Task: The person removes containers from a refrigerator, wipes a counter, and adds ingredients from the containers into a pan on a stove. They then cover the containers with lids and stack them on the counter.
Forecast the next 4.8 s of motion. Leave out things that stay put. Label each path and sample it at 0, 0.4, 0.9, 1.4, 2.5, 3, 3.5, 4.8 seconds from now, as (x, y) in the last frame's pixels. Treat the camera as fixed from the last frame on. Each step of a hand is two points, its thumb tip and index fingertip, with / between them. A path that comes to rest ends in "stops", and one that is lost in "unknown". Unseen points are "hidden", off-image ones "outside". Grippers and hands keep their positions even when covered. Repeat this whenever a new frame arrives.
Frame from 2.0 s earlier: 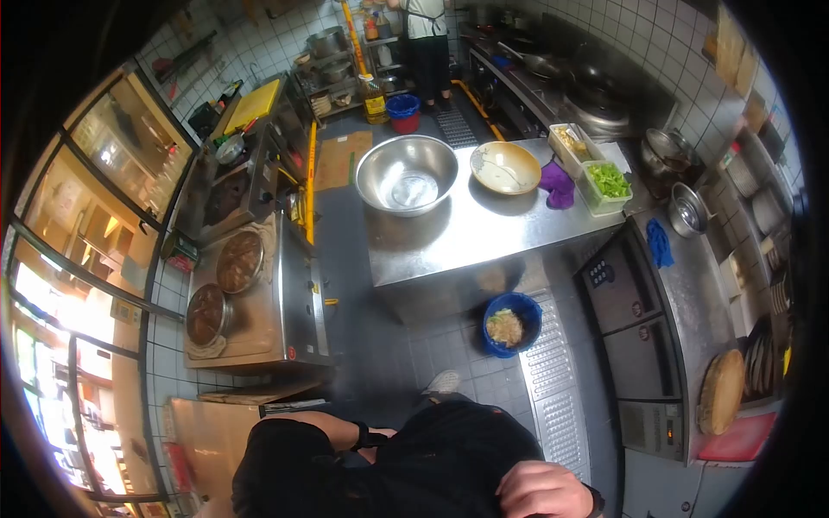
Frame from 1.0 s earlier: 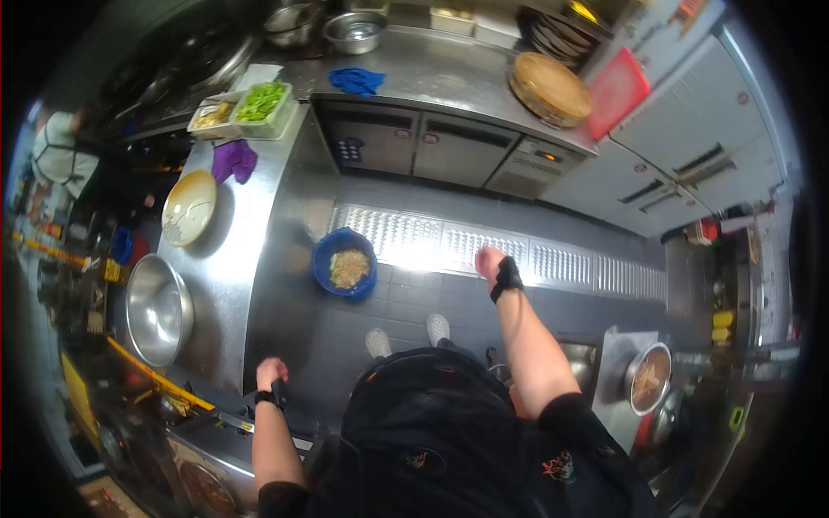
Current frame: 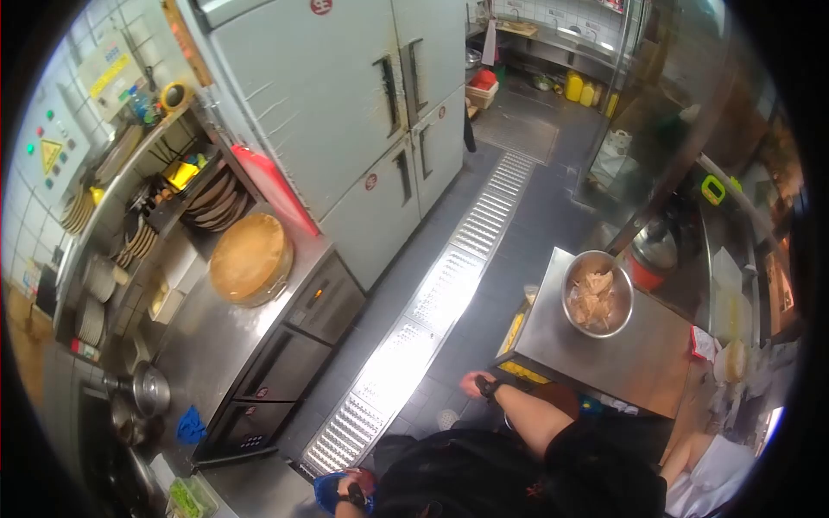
upper right refrigerator door: (433, 52) (433, 52) (433, 52) (433, 52) (433, 52) (433, 52) (433, 52) (527, 42)
left hand: (360, 470)/(364, 471) (346, 329)/(351, 334) (416, 185)/(415, 191) (427, 106)/(427, 102) (403, 96)/(405, 100) (416, 55)/(420, 60) (423, 223)/(428, 225) (427, 101)/(426, 103)
right hand: (461, 382)/(460, 384) (493, 273)/(487, 278) (587, 298)/(576, 293) (459, 80)/(456, 77) (419, 99)/(415, 106) (438, 90)/(429, 101) (545, 158)/(540, 152) (564, 90)/(555, 91)

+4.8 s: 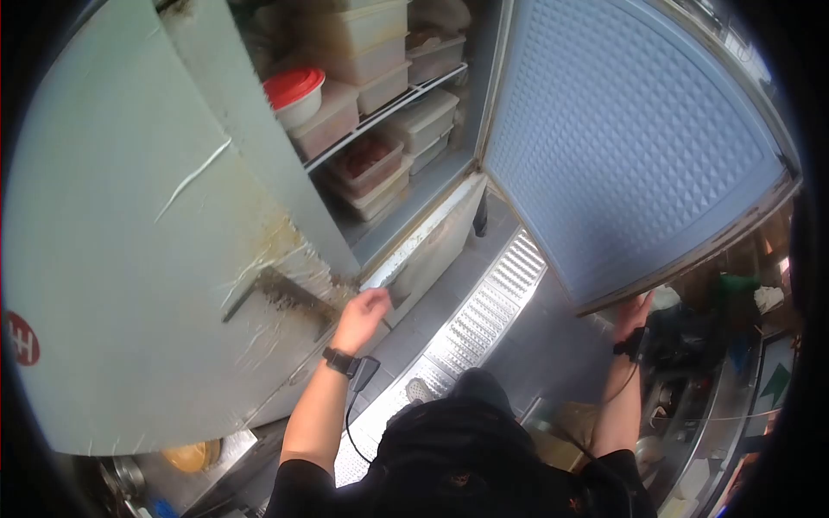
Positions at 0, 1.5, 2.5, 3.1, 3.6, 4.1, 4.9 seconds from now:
upper right refrigerator door: (628, 149) (572, 95) stops
stack of white lidded boxes topped with a yellow bowl: (363, 45) (363, 45) (358, 36) (363, 39) (367, 41) (387, 39) (462, 147)
left hand: (385, 304)/(386, 296) (410, 97)/(375, 82) (431, 82)/(382, 70) (365, 40)/(380, 64) (366, 24)/(368, 56) (414, 26)/(404, 49) (508, 195)/(481, 188)
right hand: (648, 293)/(633, 277) (439, 63)/(425, 64) (435, 64)/(421, 61) (437, 24)/(408, 48) (445, 21)/(417, 42) (469, 35)/(440, 51) (550, 151)/(518, 164)

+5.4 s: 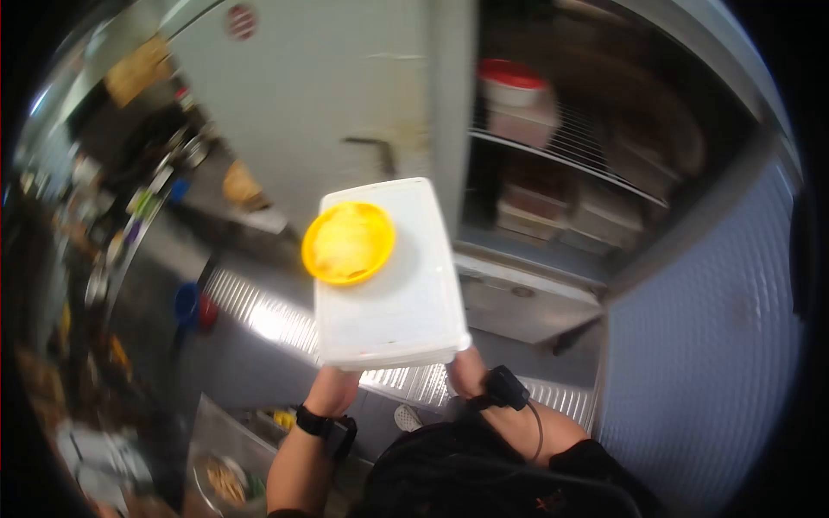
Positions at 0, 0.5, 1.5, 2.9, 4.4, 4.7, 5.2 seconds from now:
upper right refrigerator door: (706, 350) (706, 350) (706, 350) (706, 350) (706, 350) (706, 350) (704, 368)
stack of white lidded boxes topped with a yellow bowl: (386, 275) (251, 354) (212, 445) hidden hidden hidden (200, 451)
round clear tub of cream-colored paste: hidden hidden hidden (532, 39) (516, 224) (389, 274) (295, 302)
left hand: (352, 334)/(364, 313) (254, 412)/(260, 390) (232, 475)/(232, 466) (279, 380)/(283, 378) (476, 217)/(492, 223) (363, 282)/(383, 270) (278, 313)/(288, 303)
right hand: (447, 329)/(436, 316) (315, 357)/(304, 355) (234, 429)/(233, 422) (579, 124)/(582, 113) (529, 272)/(545, 258) (470, 358)/(487, 336) outside/(638, 496)

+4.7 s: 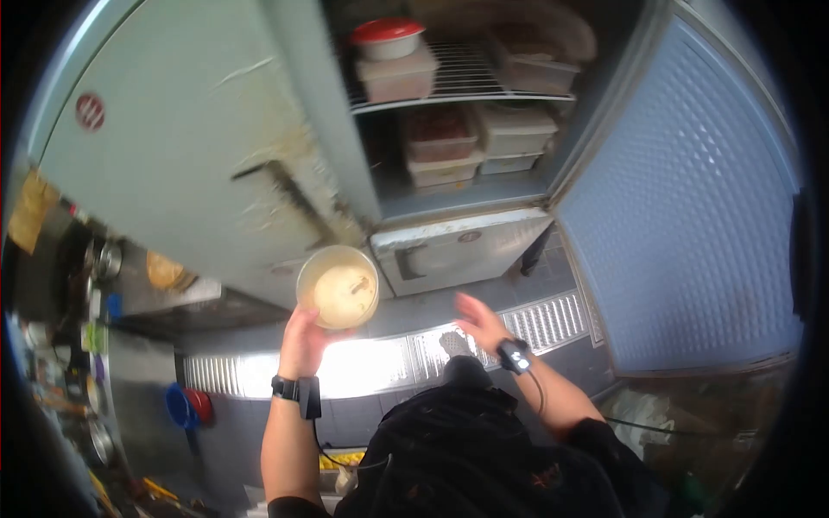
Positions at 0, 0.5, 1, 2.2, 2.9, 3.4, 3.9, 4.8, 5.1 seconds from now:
upper right refrigerator door: (686, 214) (668, 237) (614, 233) (509, 162) stops
lower left refrigerator door: (272, 282) (272, 282) (272, 282) (289, 298) (257, 357) (271, 349) stops
round clear tub of cream-colored paste: (338, 287) (267, 358) (244, 384) (278, 457) (263, 467) (334, 405) (370, 379) (352, 379) (336, 401)
round clear tub of brown sauce: hidden hidden hidden hidden hidden hidden (339, 260) (341, 276) (341, 310)
left hand: (318, 308)/(330, 286) (259, 377)/(263, 361) (247, 405)/(243, 390) (294, 471)/(293, 464) (273, 488)/(272, 475) (344, 423)/(345, 420) (373, 393)/(379, 397) (354, 395)/(360, 399) (348, 422)/(344, 417)
right hand: (455, 324)/(460, 295) (688, 384)/(676, 362) (543, 366)/(525, 365) (365, 322)/(367, 313) (296, 422)/(278, 423) (354, 307)/(357, 303) (350, 273)/(355, 261) (358, 291)/(361, 284) (371, 324)/(370, 315)

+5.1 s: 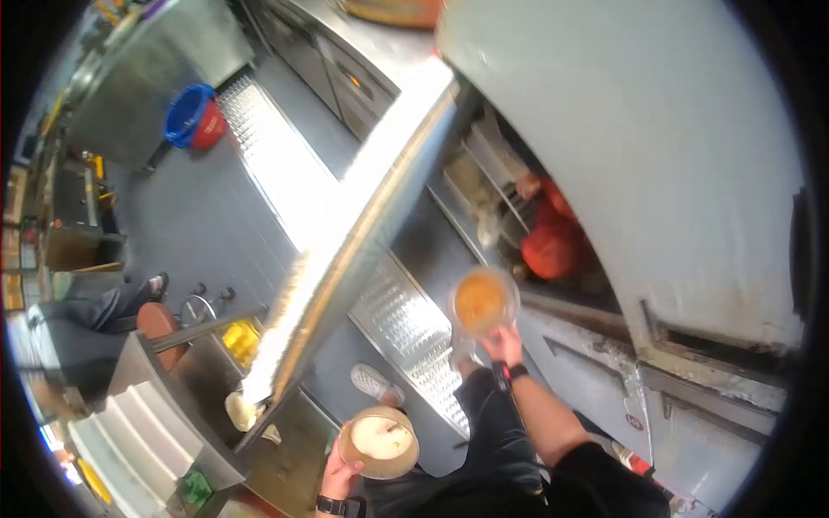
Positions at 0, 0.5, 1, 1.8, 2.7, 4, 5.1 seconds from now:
round clear tub of cream-colored paste: (380, 442) (320, 467) (305, 458) (315, 444) (396, 425) (403, 416) outside
round clear tub of brown sauce: (483, 300) (439, 404) outside outside stops
small white rectangular lidded box: hidden hidden hidden hidden (516, 234) (486, 285) (339, 432)
left hand: (361, 467)/(349, 428) (303, 487)/(297, 453) (299, 482)/(293, 454) (308, 475)/(304, 449) (387, 437)/(374, 425) (387, 439)/(372, 407) outside/(244, 469)
right hand: (479, 342)/(492, 336) (510, 469)/(545, 442) outside (251, 105)/(259, 99) (517, 254)/(515, 257) (500, 319)/(497, 309) (405, 517)/(390, 475)

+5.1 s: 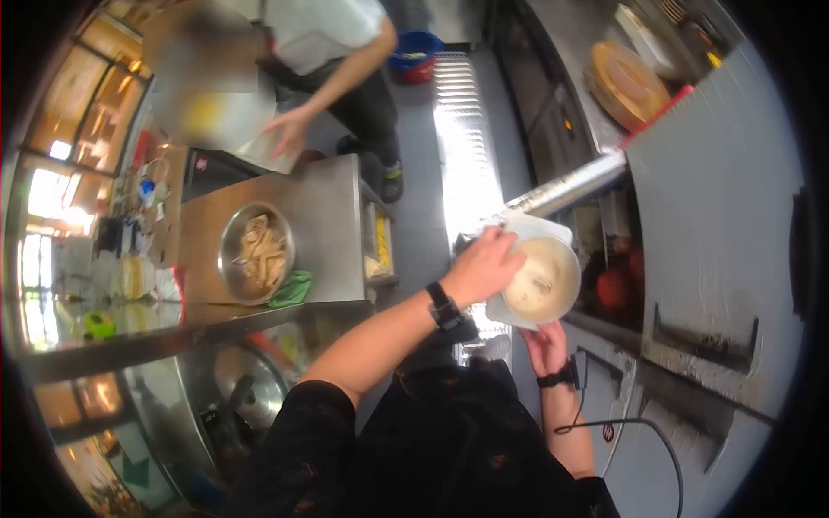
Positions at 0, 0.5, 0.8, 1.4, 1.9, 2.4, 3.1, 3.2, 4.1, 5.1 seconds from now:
lower left refrigerator door: (563, 188) (564, 193) (594, 203) (585, 250) (585, 250) (585, 250) hidden hidden hidden hidden
round clear tub of cream-colored paste: (539, 278) (560, 283) (572, 292) (515, 232) (462, 118) (401, 52) (323, 20) (315, 21) (236, 26) (202, 24)
round clear tub of brown sauce: (631, 78) (631, 78) (631, 78) (631, 78) (631, 78) (626, 84) (584, 17) (556, 2) outside outside
small white rectangular lidded box: (528, 265) (552, 266) (566, 272) (505, 239) (481, 137) (419, 59) (335, 24) (328, 24) (247, 24) (213, 20)
left hand: (520, 257)/(515, 239) (498, 203)/(491, 194) (501, 223)/(498, 244) (475, 192)/(490, 197) (433, 114)/(445, 116) (387, 64)/(390, 68) (310, 34)/(317, 38) (304, 34)/(311, 39) (235, 29)/(240, 35) (198, 24)/(202, 29)
right hand: (541, 321)/(540, 298) (562, 324)/(562, 301) (575, 334)/(577, 311) (553, 270)/(542, 257) (565, 115)/(569, 117) (613, 94)/(626, 102) (584, 33)/(596, 36) (559, 19)/(569, 19) outside outside

